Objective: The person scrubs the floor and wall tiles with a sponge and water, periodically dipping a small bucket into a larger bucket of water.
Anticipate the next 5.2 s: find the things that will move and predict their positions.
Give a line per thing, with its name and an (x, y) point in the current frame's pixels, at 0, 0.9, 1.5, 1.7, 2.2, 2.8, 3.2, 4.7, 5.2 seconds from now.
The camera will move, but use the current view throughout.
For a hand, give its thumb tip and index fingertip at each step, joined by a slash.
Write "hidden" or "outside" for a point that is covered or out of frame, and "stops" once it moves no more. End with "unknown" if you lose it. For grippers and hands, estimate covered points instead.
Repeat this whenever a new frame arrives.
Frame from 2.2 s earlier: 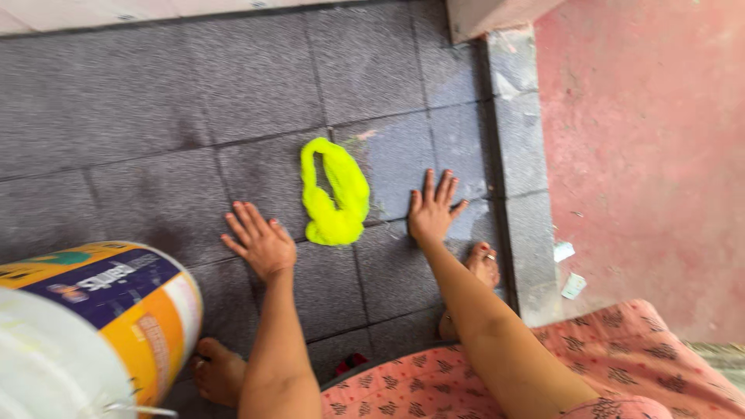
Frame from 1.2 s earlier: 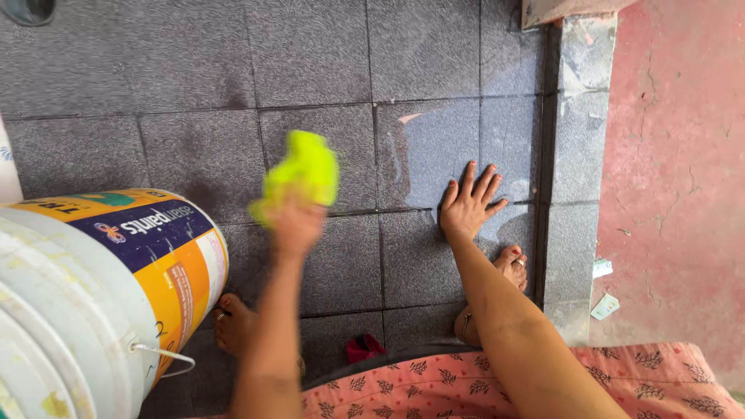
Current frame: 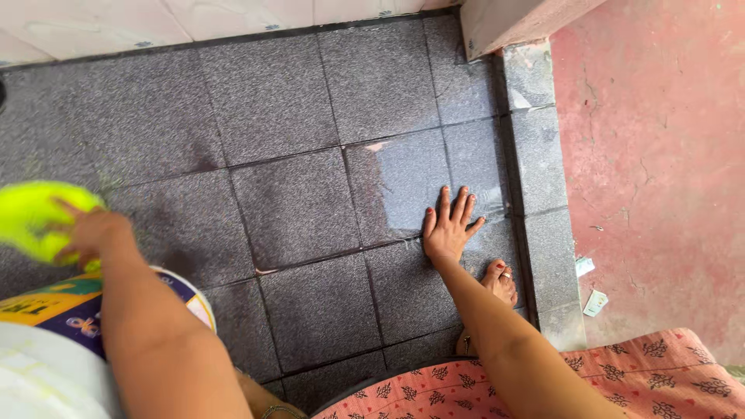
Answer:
neon yellow mesh scrubber: (41, 219) (256, 81) (263, 164) (410, 202) (402, 123) (238, 77) (81, 218) (370, 159) (227, 203)
left hand: (114, 197)/(71, 187) (270, 119)/(260, 90) (284, 199)/(252, 180) (399, 224)/(398, 194) (412, 150)/(403, 126) (250, 120)/(222, 83) (141, 217)/(99, 202) (354, 187)/(359, 169) (275, 224)/(250, 202)

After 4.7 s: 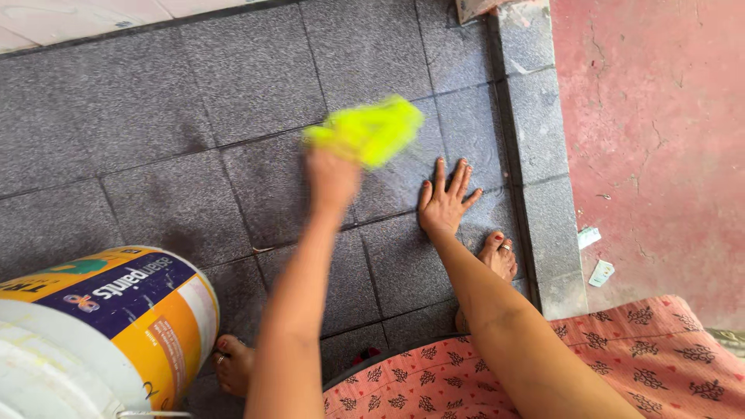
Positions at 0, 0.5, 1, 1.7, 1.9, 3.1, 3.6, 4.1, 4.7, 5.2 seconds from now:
neon yellow mesh scrubber: (367, 132) (224, 180) (364, 182) (364, 182) (364, 182) (356, 174) (401, 264) (469, 154) (393, 93) (422, 198)
left hand: (351, 161)/(355, 142) (274, 200)/(248, 178) (297, 237)/(268, 227) (300, 237)/(271, 225) stops
right hand: (428, 184)/(442, 162) (426, 182)/(440, 160) (428, 181)/(440, 159) (425, 176)/(443, 154) (359, 174)/(353, 151) (331, 198)/(360, 166) (405, 278)/(407, 260) (452, 164)/(478, 163) (397, 111)/(403, 88) (416, 218)/(422, 197)

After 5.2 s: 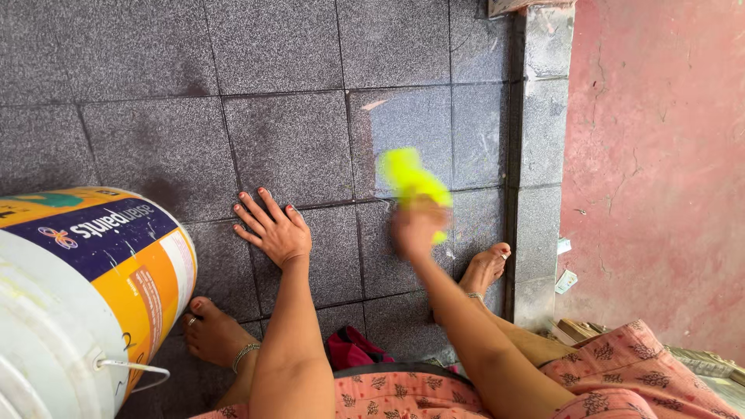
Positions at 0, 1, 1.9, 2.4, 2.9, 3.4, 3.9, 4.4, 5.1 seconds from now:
neon yellow mesh scrubber: (414, 186) (366, 182) (365, 180) (481, 72) (167, 143) outside (384, 161) (455, 57) (396, 23)
right hand: (405, 206)/(414, 185) (362, 200)/(365, 175) (359, 203)/(364, 179) (458, 85)/(483, 67) (198, 184)/(176, 161) (402, 29)/outside (375, 192)/(378, 167) (408, 68)/(434, 54) (380, 67)/(400, 32)

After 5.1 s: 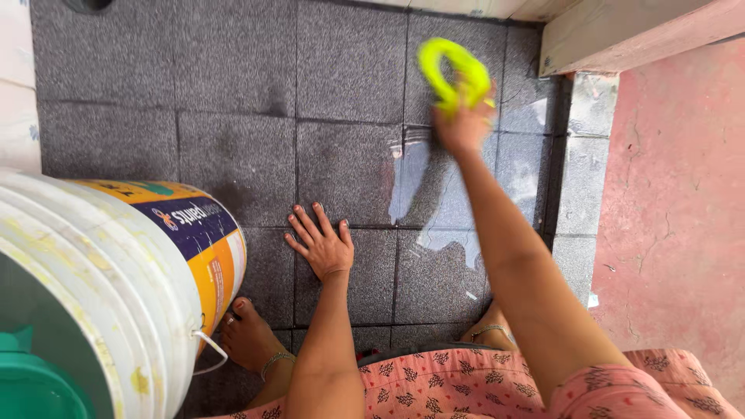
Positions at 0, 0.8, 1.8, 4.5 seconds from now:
neon yellow mesh scrubber: (454, 77) (449, 206) hidden hidden
left hand: (341, 222)/(314, 203) (343, 217)/(315, 198) (344, 198)/(327, 178) unknown
right hand: (435, 113)/(457, 85) (452, 222)/(461, 202) unknown

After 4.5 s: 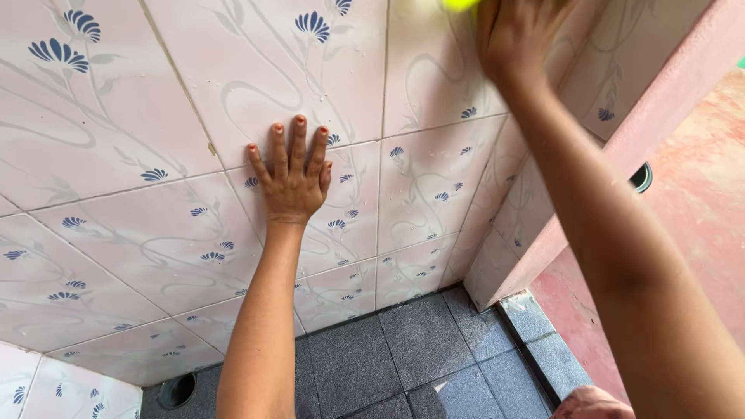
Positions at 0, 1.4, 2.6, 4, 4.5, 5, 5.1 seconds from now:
neon yellow mesh scrubber: (461, 5) (402, 135) (482, 147) (526, 146) (497, 158) stops
left hand: (326, 162)/(323, 130) (302, 150)/(293, 114) (417, 204)/(411, 175) (362, 266)/(361, 264) (294, 373)/(271, 369) (231, 380)/(225, 377) (234, 385)/(216, 364)
right hand: (495, 25)/outside (409, 155)/(398, 139) (502, 139)/(486, 107) (537, 129)/(528, 117) (502, 144)/(478, 134) (492, 141)/(472, 127) (492, 141)/(474, 125)

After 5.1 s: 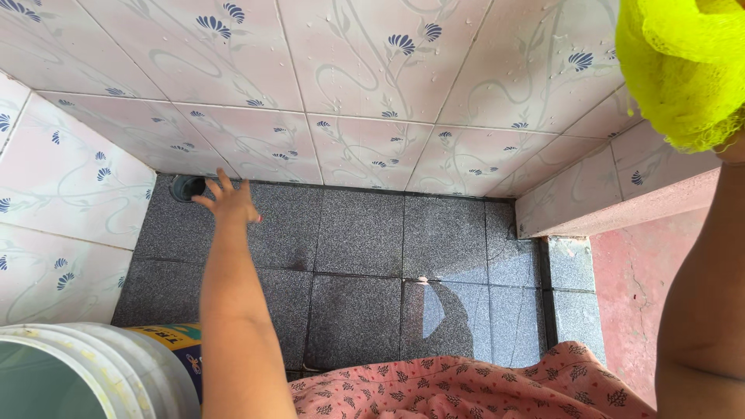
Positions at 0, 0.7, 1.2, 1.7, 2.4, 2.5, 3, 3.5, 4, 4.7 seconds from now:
neon yellow mesh scrubber: (681, 68) (671, 71) (662, 67) (713, 29) (696, 59) (647, 93) outside outside outside (641, 101)
left hand: (253, 210)/(243, 185) (262, 167)/(270, 162) (316, 273)/(278, 259) (234, 93)/(224, 68) (379, 77)/outside (378, 75)/outside (377, 77)/outside (388, 80)/outside (385, 80)/outside (372, 69)/outside
right hand: (703, 28)/outside (677, 36)/outside (661, 34)/outside (629, 13)/outside (657, 89)/(690, 63) (627, 119)/(662, 88) (689, 79)/outside outside outside (612, 123)/(641, 98)

